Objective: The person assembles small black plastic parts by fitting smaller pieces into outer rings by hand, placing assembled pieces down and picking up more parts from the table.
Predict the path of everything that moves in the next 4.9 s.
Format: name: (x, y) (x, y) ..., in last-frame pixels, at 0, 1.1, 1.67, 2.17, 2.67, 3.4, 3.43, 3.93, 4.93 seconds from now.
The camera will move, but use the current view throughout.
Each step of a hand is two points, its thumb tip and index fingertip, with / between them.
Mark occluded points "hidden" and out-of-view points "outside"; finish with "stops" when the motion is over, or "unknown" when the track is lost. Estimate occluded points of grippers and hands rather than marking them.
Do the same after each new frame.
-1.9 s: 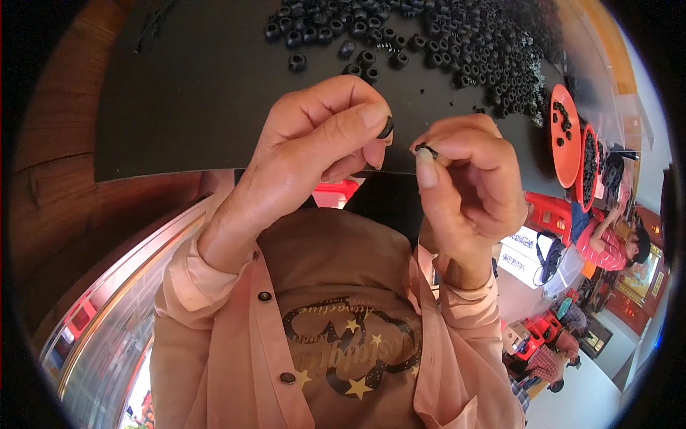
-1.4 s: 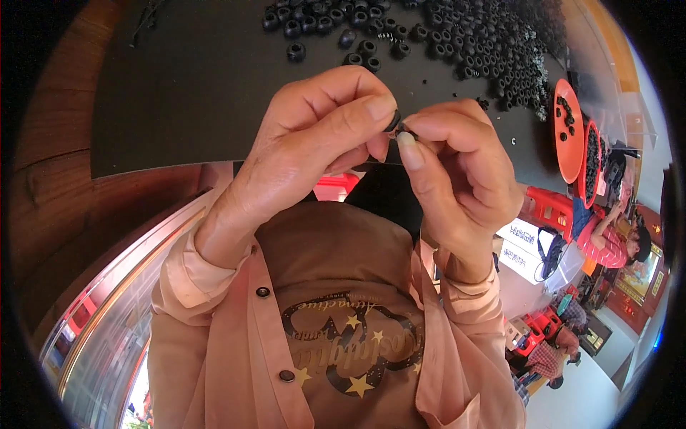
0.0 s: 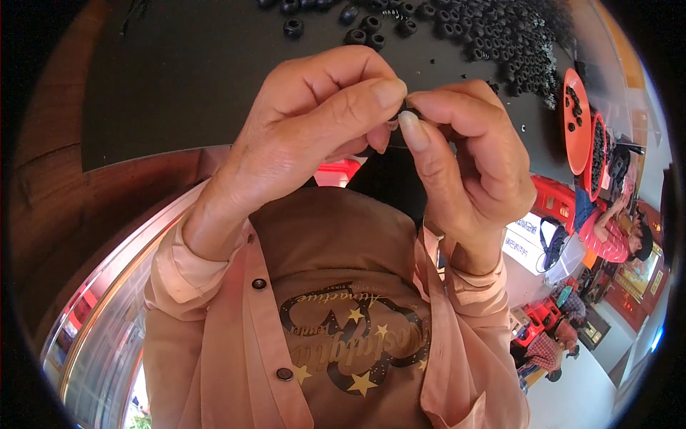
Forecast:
black plastic outer ring: (398, 109) (407, 109) (406, 110) (410, 97) (407, 101) (399, 103) (399, 103) (402, 98) (413, 111)
small black plastic insert: (409, 112) (417, 108) (417, 108) (419, 94) (416, 95) (409, 97) (409, 97) (411, 93) (419, 108)
left hand: (394, 84)/(399, 111) (399, 80)/(406, 98) (398, 83)/(405, 103) (397, 77)/(406, 86) (396, 86)/(406, 88) (387, 86)/(398, 91) (387, 85)/(396, 90) (389, 81)/(399, 91) (412, 96)/(410, 105)
right hand: (409, 119)/(421, 99) (415, 117)/(425, 99) (415, 117)/(422, 96) (423, 103)/(429, 85) (422, 104)/(430, 88) (414, 107)/(420, 90) (415, 106)/(420, 91) (415, 100)/(418, 86) (421, 110)/(421, 109)

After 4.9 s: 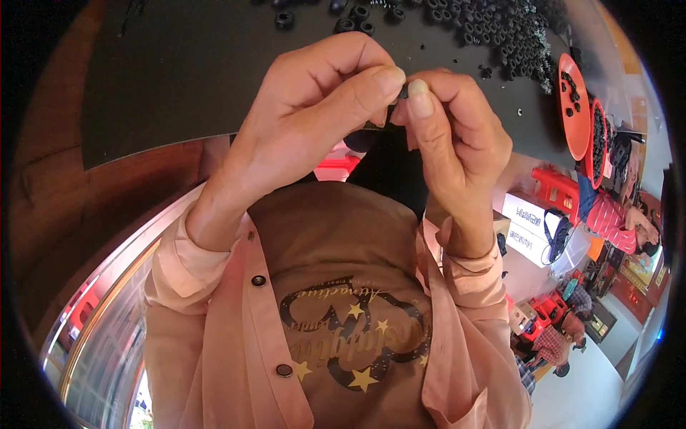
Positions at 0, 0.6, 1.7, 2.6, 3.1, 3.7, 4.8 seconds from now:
black plastic outer ring: (400, 92) (390, 79) (390, 58) (365, 41) (373, 53) (387, 68) (397, 101)
small black plastic insert: (407, 91) (398, 76) (400, 54) (380, 35) (419, 43) (409, 70) (411, 100)
left hand: (396, 76)/(397, 88) (374, 52)/(387, 75) (379, 39)/(392, 62) (341, 16)/(368, 46) (353, 28)/(374, 59) (373, 46)/(386, 70) (395, 83)/(385, 102)
right hand: (409, 93)/(410, 92) (406, 75)/(406, 65) (405, 53)/(406, 42) (385, 51)/(390, 39) (413, 60)/(420, 41) (406, 84)/(416, 61) (405, 113)/(418, 92)

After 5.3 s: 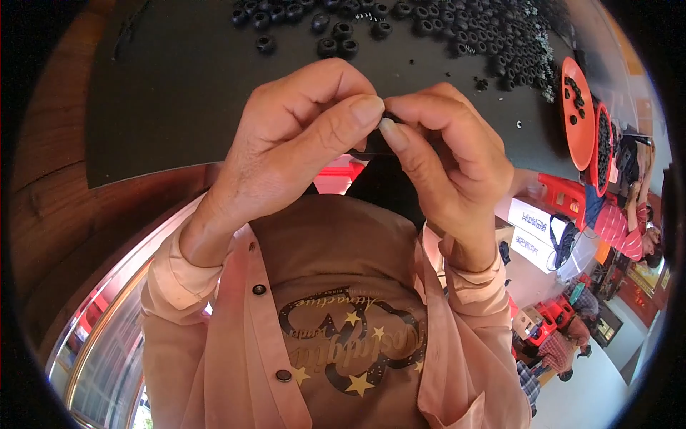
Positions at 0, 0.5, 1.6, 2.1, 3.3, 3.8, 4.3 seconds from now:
black plastic outer ring: (379, 118) (382, 115) (350, 83) (349, 84) (354, 96) (368, 114) (374, 112)
small black plastic insert: (391, 118) (392, 114) (385, 135) (383, 107) (393, 92) (379, 109) (377, 103)
left hand: (371, 102)/(369, 121) (372, 100)/(375, 109) (332, 65)/(354, 88) (326, 58)/(353, 82) (331, 66)/(353, 96) (349, 83)/(359, 117) (361, 80)/(365, 115)
right hand: (386, 128)/(396, 111) (385, 123)/(397, 107) (448, 84)/(451, 85) (399, 124)/(406, 120) (393, 117)/(411, 88) (384, 129)/(396, 105) (380, 130)/(395, 105)

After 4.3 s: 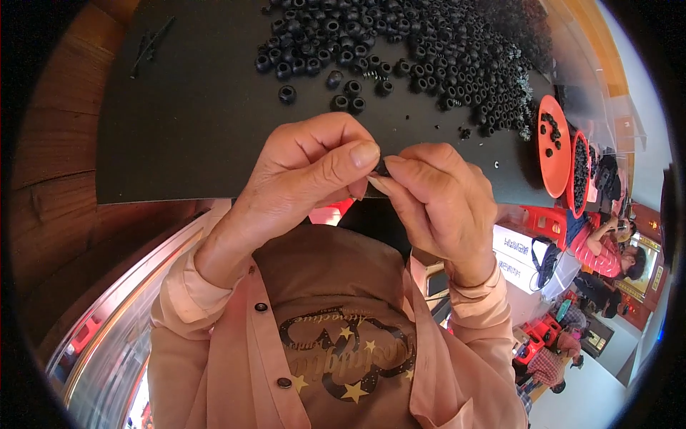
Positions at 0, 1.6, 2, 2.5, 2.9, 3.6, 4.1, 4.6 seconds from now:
black plastic outer ring: (376, 167) hidden (550, 153) stops
black plastic outer ring: (384, 88) (384, 88) (384, 88) (384, 88) (384, 88) (384, 88) (384, 88) (410, 113)
left hand: (370, 144)/(370, 170) (403, 206)/(381, 213) outside outside outside (400, 194)/(389, 199) (393, 196)/(377, 203) (390, 180)/(377, 189)
right hand: (380, 180)/(394, 164) (442, 199)/(460, 186) (558, 147)/(559, 146) (508, 145)/(511, 137) (477, 127)/(480, 114) (394, 101)/(400, 79) (407, 105)/(415, 84) (409, 124)/(414, 108)

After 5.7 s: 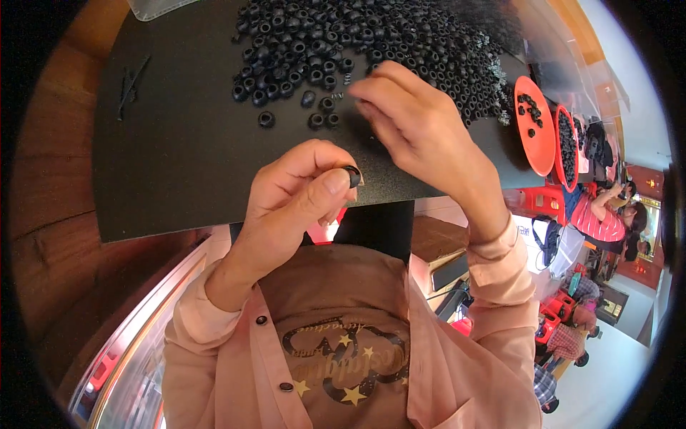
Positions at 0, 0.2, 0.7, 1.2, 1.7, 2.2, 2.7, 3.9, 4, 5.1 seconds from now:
black plastic outer ring: (350, 176) (349, 174) (343, 175) (357, 185) (348, 189) (359, 184) (347, 175) (366, 183) stops
small metal spring: (337, 97) (343, 101) (365, 114) (350, 153) hidden hidden hidden hidden hidden hidden
left hand: (336, 172)/(351, 177) (335, 168)/(350, 173) (327, 170)/(347, 176) (345, 184)/(355, 180) (332, 176)/(346, 176) (345, 168)/(363, 171) (338, 167)/(355, 173) (352, 176)/(361, 185) (355, 176)/(362, 186) (358, 177)/(366, 189)
right hand: (374, 111)/(366, 91) (359, 109)/(352, 97) (376, 129)/(370, 117) (360, 160)/(356, 161) (350, 199)/(353, 167) (359, 198)/(360, 149) (373, 68)/(392, 57) (388, 57)/(381, 46) (387, 56)/(380, 45) (393, 59)/(382, 49)

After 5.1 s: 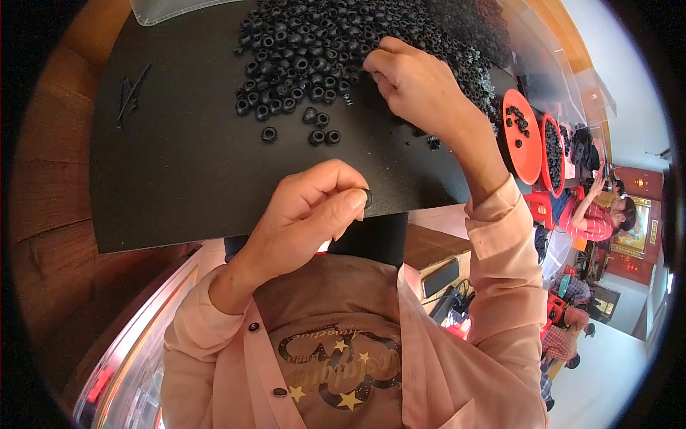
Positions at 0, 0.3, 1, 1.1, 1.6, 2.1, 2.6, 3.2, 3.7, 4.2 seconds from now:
black plastic outer ring: (366, 198) (365, 198) (366, 199) (364, 199) (351, 183) (358, 198) (368, 207) (367, 222) (369, 198) (374, 206)
small black plastic insert: hidden hidden hidden (346, 71) (376, 148) (379, 201) (378, 211) (378, 219) (378, 203) (380, 212)
left hand: (355, 192)/(361, 203) (356, 196)/(361, 205) (357, 196)/(361, 202) (355, 196)/(359, 202) (336, 174)/(353, 179) (349, 185)/(358, 199) (359, 196)/(362, 207) (361, 209)/(356, 226) (358, 191)/(366, 189) (365, 193)/(365, 209)
right hand: (386, 75)/(375, 64) (366, 76)/(363, 64) (357, 76)/(356, 67) (356, 74)/(356, 66) (382, 156)/(376, 145) (378, 209)/(383, 188) (372, 223)/(385, 197) (365, 232)/(371, 190) (384, 216)/(379, 181) (380, 219)/(390, 202)

